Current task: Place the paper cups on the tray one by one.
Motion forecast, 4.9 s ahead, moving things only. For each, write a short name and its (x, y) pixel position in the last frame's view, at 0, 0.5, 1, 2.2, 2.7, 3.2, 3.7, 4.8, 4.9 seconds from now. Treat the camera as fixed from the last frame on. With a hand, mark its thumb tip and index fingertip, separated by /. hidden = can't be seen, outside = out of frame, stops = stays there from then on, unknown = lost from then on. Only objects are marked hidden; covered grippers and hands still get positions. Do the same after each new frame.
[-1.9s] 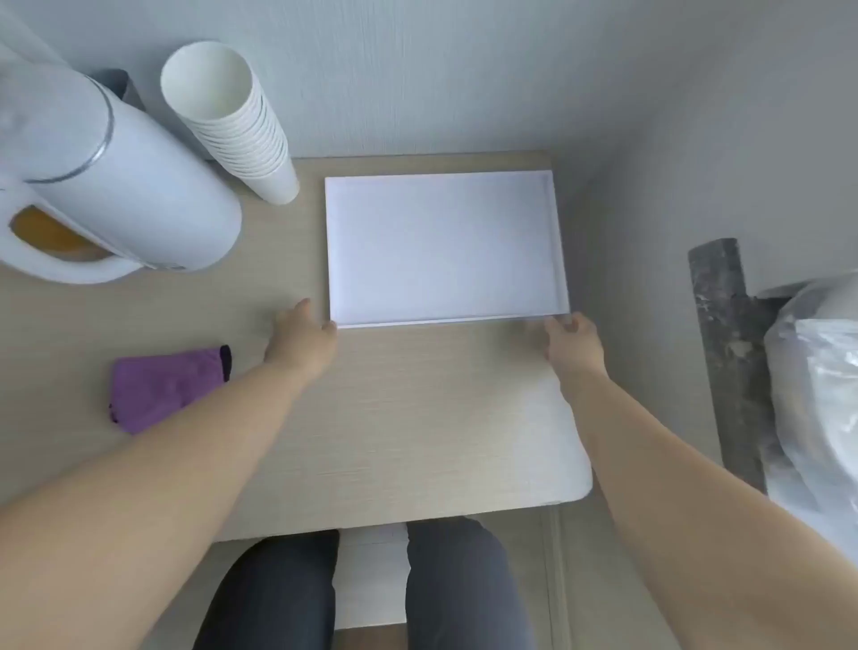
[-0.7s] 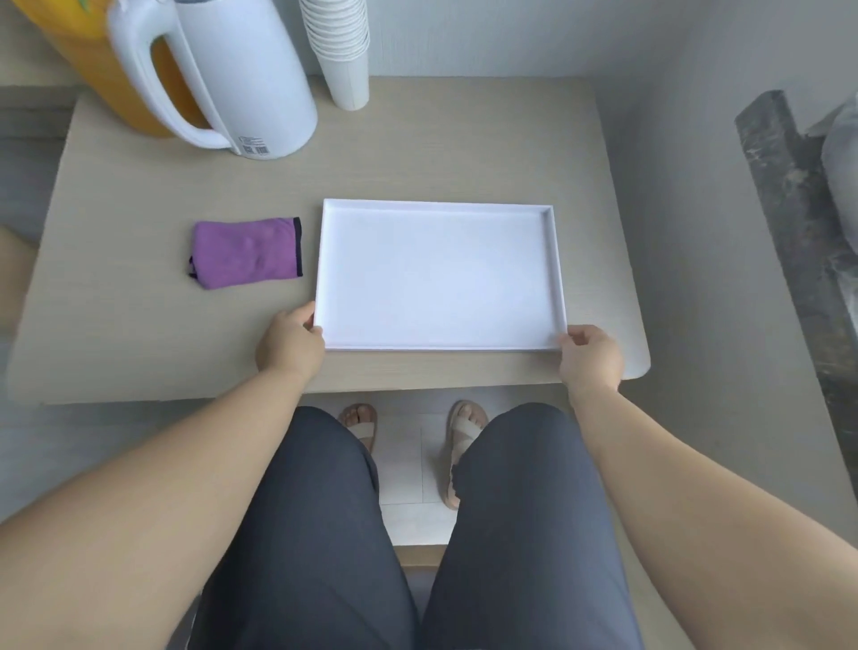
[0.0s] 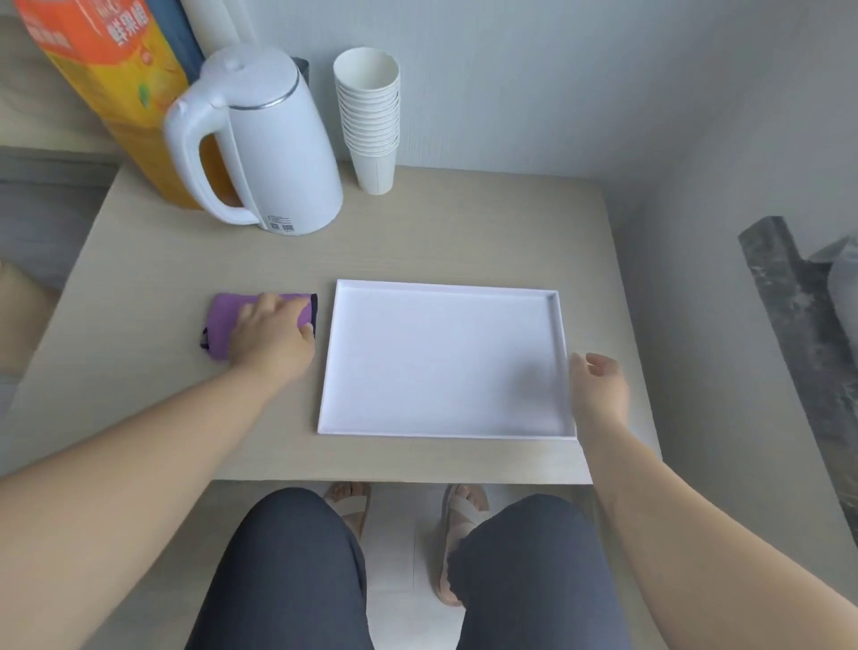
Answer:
stack of white paper cups: (370, 123) (370, 123) (375, 115) (313, 221) (301, 239) (170, 219) (183, 277) (275, 275) (299, 272)
white paper cup: hidden hidden hidden hidden hidden (378, 354) (365, 285) (349, 276) (349, 276)
left hand: (300, 318)/(295, 295) (322, 268)/(316, 243) (325, 268)/(317, 241) (374, 309)/(317, 218) (362, 322)/(306, 236) (232, 239)/(189, 204) (239, 299)/(213, 256) (335, 317)/(305, 262) (357, 326)/(326, 265)
right hand: (577, 356)/(586, 354) (391, 216)/(421, 199) (350, 164)/(387, 142) (306, 339)/(365, 262) (291, 359)/(362, 279) (357, 378)/(406, 320) (345, 311)/(386, 269) (312, 367)/(345, 284) (325, 376)/(336, 295)

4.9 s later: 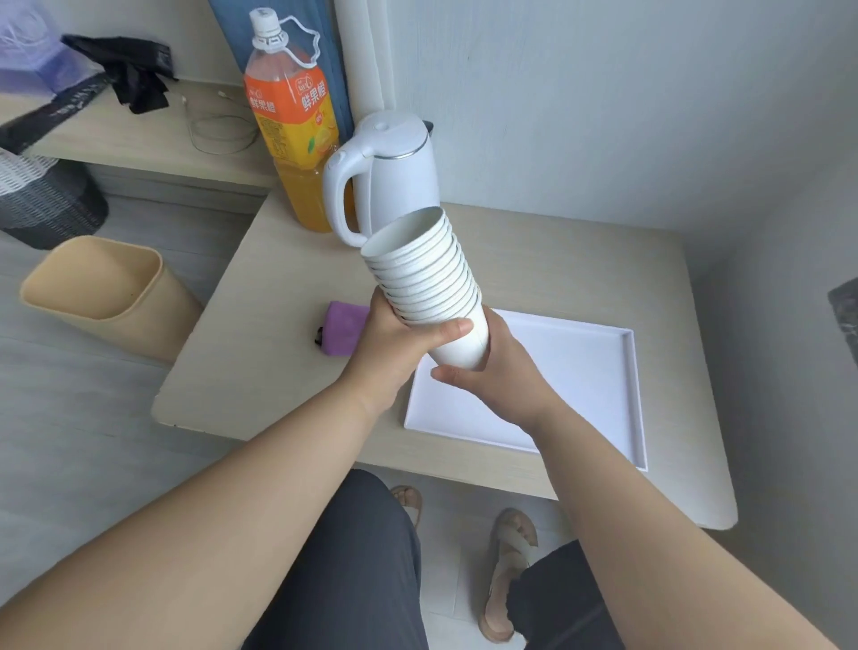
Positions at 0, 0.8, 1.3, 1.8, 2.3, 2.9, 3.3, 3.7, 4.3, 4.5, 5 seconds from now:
stack of white paper cups: (429, 284) (389, 265) (392, 282) (405, 288) (408, 294) (450, 298) (508, 302) (511, 276) (445, 281) (447, 289) (455, 292)
white paper cup: hidden (528, 347) (518, 312) (511, 317) (510, 313) (513, 306) stops
white paper cup: hidden hidden hidden hidden hidden hidden (541, 387) (555, 365) (580, 321) (571, 321) (568, 320)
left hand: (471, 331)/(446, 282) (411, 262)/(389, 250) (419, 294)/(404, 270) (435, 300)/(410, 274) (435, 311)/(415, 281) (485, 320)/(465, 285) (550, 344)/(521, 287) (543, 293)/(524, 268) (461, 280)/(445, 265) (464, 290)/(445, 270) (472, 296)/(454, 269)
right hand: (434, 372)/(451, 307) (495, 379)/(526, 339) (490, 340)/(523, 314) (485, 347)/(510, 328) (491, 340)/(519, 328) (539, 335)/(553, 319) (505, 376)/(531, 316) (529, 391)/(562, 329) (549, 343)/(583, 316) (542, 343)/(577, 315) (542, 341)/(575, 321)

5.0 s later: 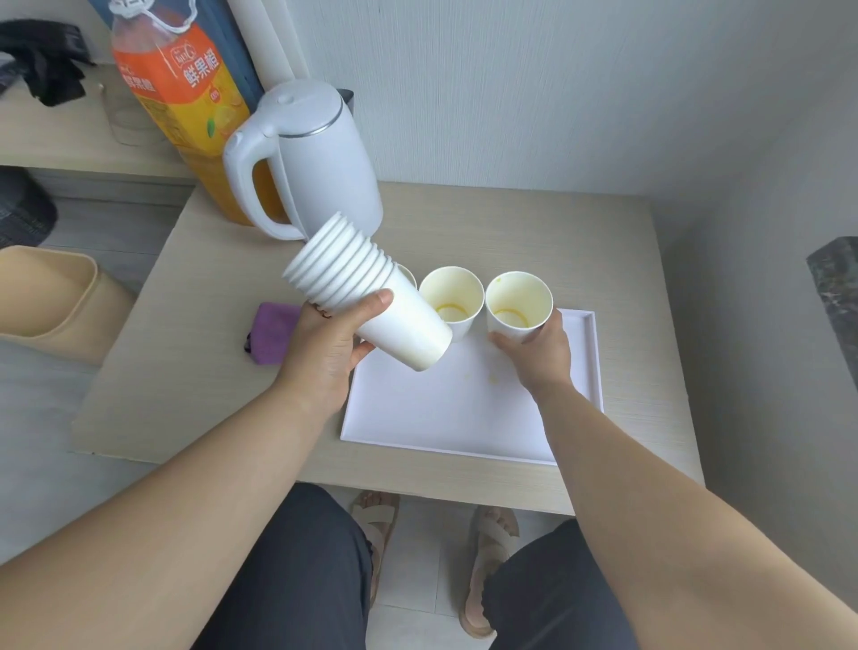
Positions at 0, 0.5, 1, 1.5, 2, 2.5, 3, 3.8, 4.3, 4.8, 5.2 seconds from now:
stack of white paper cups: (366, 291) (413, 300) (491, 325) (438, 278) (410, 292) (419, 299) (417, 304) (236, 328) (175, 353) (146, 366) (316, 388)
purple cloth: (275, 332) (275, 332) (275, 332) (275, 332) (275, 332) (275, 332) (275, 332) (275, 332) (286, 326) (291, 351) (519, 391)
white paper cup: hidden hidden (517, 395) (567, 366) (592, 318) (587, 315) stops
left hand: (386, 295)/(364, 264) (447, 320)/(428, 279) (536, 374)/(485, 295) (447, 271)/(429, 260) (421, 291)/(403, 271) (432, 300)/(414, 275) (431, 307)/(411, 278) (271, 325)/(244, 302) (207, 356)/(182, 326) (179, 365)/(136, 338) (323, 390)/(320, 362)
right hand: (491, 332)/(529, 307) (504, 346)/(530, 317) (475, 408)/(506, 335) (535, 393)/(571, 344) (553, 345)/(590, 317) (553, 343)/(592, 313) (559, 347)/(586, 323) (368, 394)/(368, 363) (281, 357)/(262, 326) (312, 362)/(291, 331) (536, 405)/(532, 368)

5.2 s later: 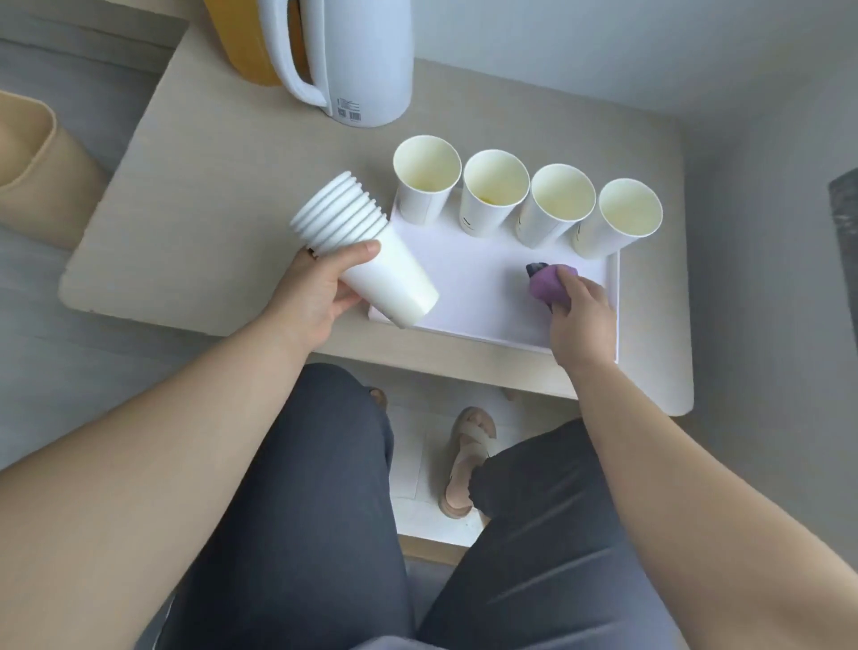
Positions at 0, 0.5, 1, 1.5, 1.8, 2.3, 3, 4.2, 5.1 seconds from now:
stack of white paper cups: (365, 249) (372, 262) (371, 265) (229, 226) (214, 238) (344, 217) (392, 177) (340, 196) (485, 218)
purple cloth: (551, 284) (479, 270) (464, 285) (338, 229) (307, 238) (322, 242) (354, 249) stops
white paper cup: hidden hidden hidden hidden hidden (374, 298) (449, 276) (455, 238) (462, 246)
left hand: (377, 249)/(367, 225) (386, 263)/(379, 243) (385, 265)/(372, 242) (268, 231)/(228, 198) (249, 242)/(222, 213) (385, 244)/(340, 204) (426, 183)/(381, 155) (359, 191)/(319, 178) (531, 257)/(479, 184)
right hand: (562, 301)/(560, 267) (496, 297)/(482, 252) (486, 304)/(455, 273) (362, 248)/(354, 216) (317, 238)/(322, 231) (346, 290)/(361, 225) (428, 313)/(464, 247) (428, 268)/(467, 229) (469, 296)/(497, 221)

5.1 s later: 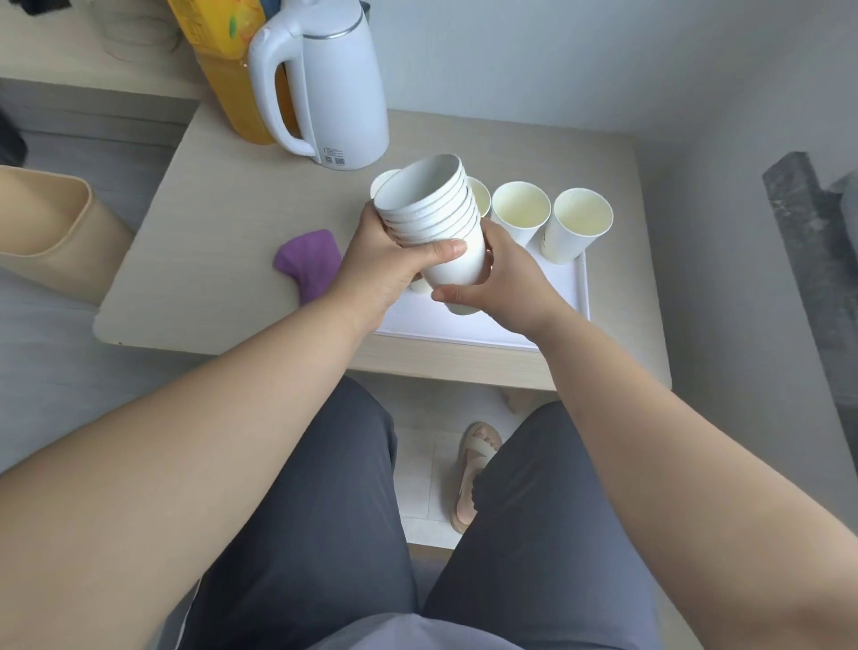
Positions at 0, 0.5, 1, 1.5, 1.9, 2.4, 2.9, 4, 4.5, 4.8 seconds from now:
stack of white paper cups: (434, 224) (400, 196) (370, 209) (397, 224) (458, 233) (500, 228) (444, 201) (434, 241) (270, 259) (221, 278)
purple cloth: (310, 261) (310, 261) (310, 261) (310, 261) (310, 261) (310, 261) (310, 261) (310, 261) (310, 261) (270, 259)
white paper cup: (460, 287) (492, 274) (501, 261) stops
white paper cup: hidden hidden hidden hidden hidden (511, 275) (573, 270) (558, 271) stops
left hand: (470, 249)/(431, 199) (407, 187)/(389, 181) (374, 201)/(349, 196) (403, 218)/(377, 205) (480, 244)/(450, 210) (541, 237)/(484, 203) (442, 181)/(430, 186) (434, 230)/(416, 222) (286, 247)/(246, 234) (233, 266)/(200, 262)
right hand: (433, 293)/(453, 229) (476, 302)/(503, 255) (475, 290)/(503, 254) (480, 298)/(509, 257) (485, 263)/(517, 226) (485, 302)/(515, 240) (544, 295)/(577, 262) (544, 310)/(581, 278) (388, 309)/(378, 285) (320, 291)/(319, 253)

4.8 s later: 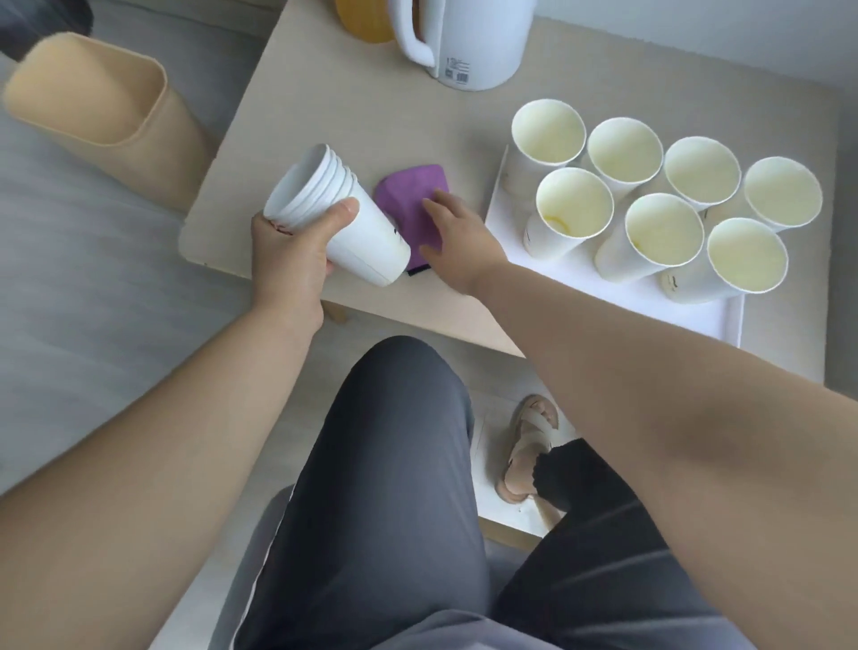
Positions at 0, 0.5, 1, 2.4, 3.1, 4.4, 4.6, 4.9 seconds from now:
stack of white paper cups: (337, 216) (310, 202) (440, 236) (483, 264) (419, 211) (432, 200) (494, 223) (556, 231)
purple cloth: (409, 204) (399, 222) (655, 341) (564, 303) (502, 283) (401, 223) stops
left hand: (352, 203)/(315, 191) (314, 187)/(289, 176) (436, 226)/(424, 217) (486, 253)/(477, 240) (429, 193)/(405, 198) (466, 217)/(413, 171) (540, 251)/(471, 174) (596, 271)/(527, 189)
right hand: (425, 240)/(428, 193) (432, 252)/(400, 213) (674, 371)/(657, 321) (571, 336)/(547, 284) (528, 318)/(497, 268) (419, 277)/(446, 213) (469, 297)/(506, 232) (525, 309)/(570, 239)

